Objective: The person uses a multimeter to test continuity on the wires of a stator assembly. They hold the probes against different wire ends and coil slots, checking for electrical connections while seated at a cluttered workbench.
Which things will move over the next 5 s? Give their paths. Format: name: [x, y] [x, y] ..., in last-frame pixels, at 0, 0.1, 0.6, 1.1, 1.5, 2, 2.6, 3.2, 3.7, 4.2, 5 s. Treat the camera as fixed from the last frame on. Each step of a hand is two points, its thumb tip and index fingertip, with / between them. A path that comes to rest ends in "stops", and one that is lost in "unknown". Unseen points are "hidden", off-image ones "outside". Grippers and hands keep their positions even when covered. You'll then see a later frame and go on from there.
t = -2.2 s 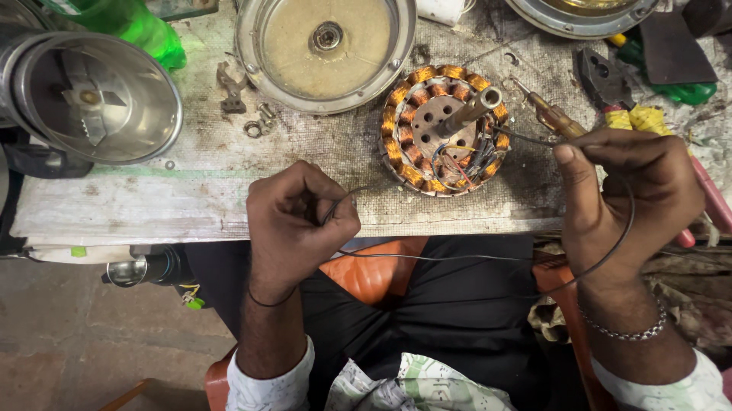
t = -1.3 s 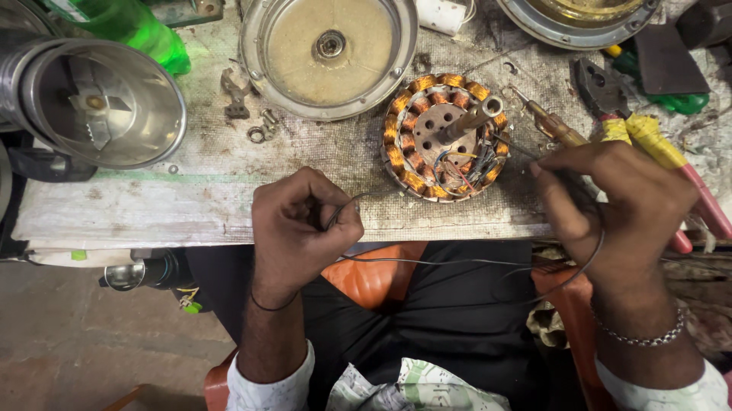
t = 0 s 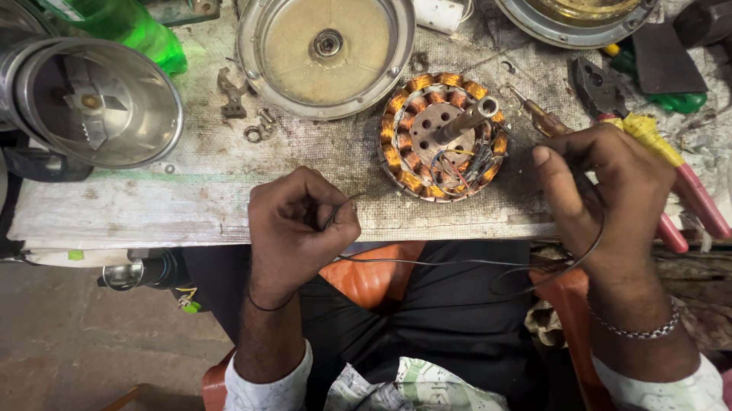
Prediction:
looped black test lead wire: [602, 223] [595, 218] [601, 215] [601, 216] [601, 218] [634, 231] [600, 252] [613, 249] [604, 261] stops
right hand: [541, 146]/[550, 160] [537, 152]/[549, 162] [540, 150]/[557, 160] [545, 150]/[559, 162] [550, 144]/[562, 161] [561, 175]/[571, 178] [526, 213]/[531, 206] [536, 202]/[546, 200] [532, 214]/[538, 214] [531, 211]/[538, 206] [529, 206]/[534, 202]

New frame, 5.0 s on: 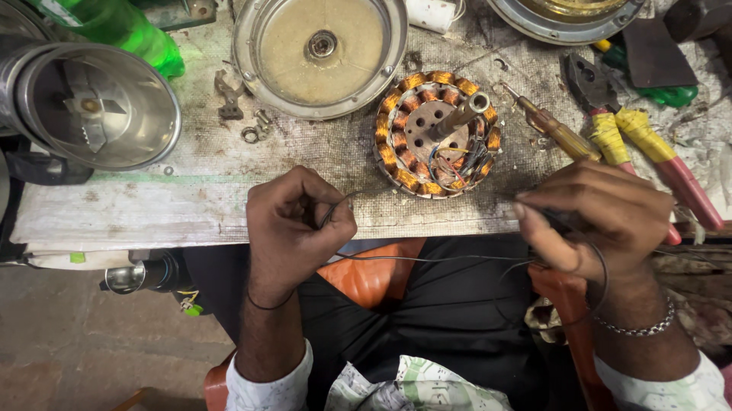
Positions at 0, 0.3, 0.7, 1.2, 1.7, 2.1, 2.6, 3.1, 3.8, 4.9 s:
looped black test lead wire: [595, 248] [594, 251] [586, 248] [585, 256] [580, 254] [573, 248] [576, 252] [556, 259] [556, 262] [565, 262]
right hand: [520, 199]/[525, 195] [525, 204]/[529, 202] [517, 203]/[521, 196] [518, 214]/[516, 208] [512, 213]/[515, 205] [509, 204]/[526, 205] [508, 209]/[518, 203] [491, 215]/[502, 211] [492, 216]/[501, 211] [500, 215]/[506, 208]

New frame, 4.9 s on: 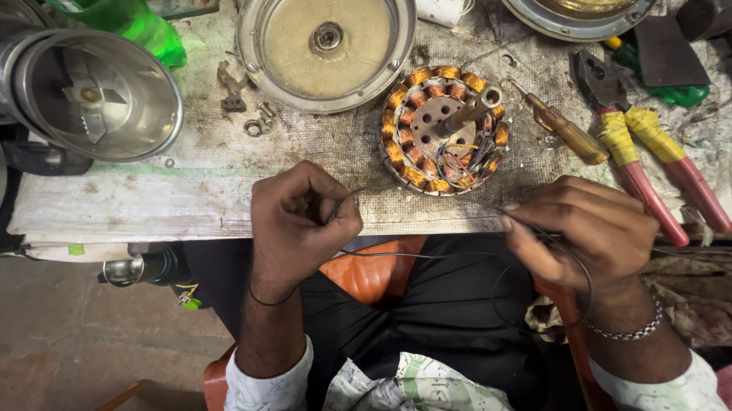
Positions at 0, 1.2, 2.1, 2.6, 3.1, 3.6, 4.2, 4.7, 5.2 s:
looped black test lead wire: [575, 258] [530, 262] [511, 260] [507, 261] [508, 263] [507, 263] [509, 265] [528, 274] [628, 194]
right hand: [508, 210]/[514, 202] [478, 220]/[489, 214] [463, 214]/[474, 207] [458, 220]/[471, 213] [460, 220]/[470, 213] [461, 218]/[472, 213] [459, 220]/[473, 217] [491, 228]/[508, 231] [567, 112]/[574, 119]

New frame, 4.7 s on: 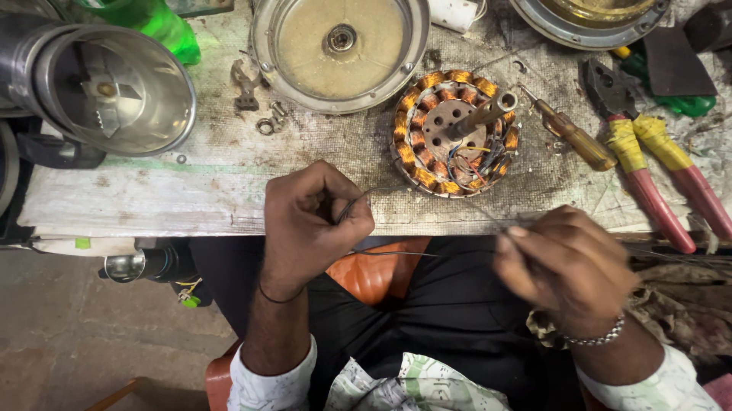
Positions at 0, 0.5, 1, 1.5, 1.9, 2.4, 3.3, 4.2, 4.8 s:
looped black test lead wire: [542, 274] [641, 198] [607, 181] [603, 181] [599, 184] [595, 182] [592, 183] [593, 188] [598, 189]
right hand: [505, 229]/[522, 232] [582, 118]/[588, 124] [543, 104]/[555, 108] [545, 102]/[559, 103] [544, 113]/[553, 112] [547, 105]/[551, 110] [544, 113]/[556, 113] [547, 121]/[558, 111] [549, 118]/[561, 115]

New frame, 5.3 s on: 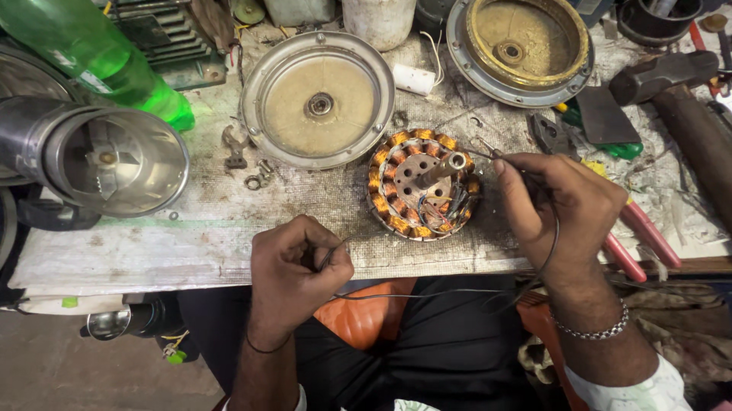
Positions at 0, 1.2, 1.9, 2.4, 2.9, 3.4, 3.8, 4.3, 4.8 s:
looped black test lead wire: [557, 226] [543, 222] [552, 239] [538, 236] [539, 236] [553, 229] [596, 211] [649, 203] [601, 222]
right hand: [503, 161]/[510, 165] [494, 161]/[503, 160] [496, 172]/[499, 169] [488, 172]/[492, 171] [485, 173]/[489, 171] [500, 170]/[507, 159] [544, 165]/[547, 145] [597, 151]/[603, 134] [557, 166]/[574, 167]

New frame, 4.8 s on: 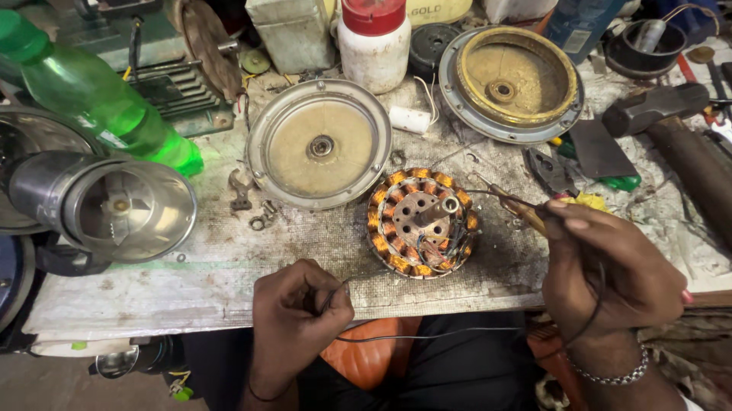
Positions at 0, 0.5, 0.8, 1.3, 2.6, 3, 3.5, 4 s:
looped black test lead wire: [603, 274] [555, 266] [547, 268] [534, 273] [552, 278] [541, 275] [544, 278] [550, 276]
right hand: [554, 215]/[570, 217] [521, 213]/[524, 222] [514, 211]/[514, 213] [504, 225]/[509, 222] [525, 219]/[521, 222] [517, 224]/[514, 220] [518, 224]/[513, 228] [518, 217]/[519, 219]

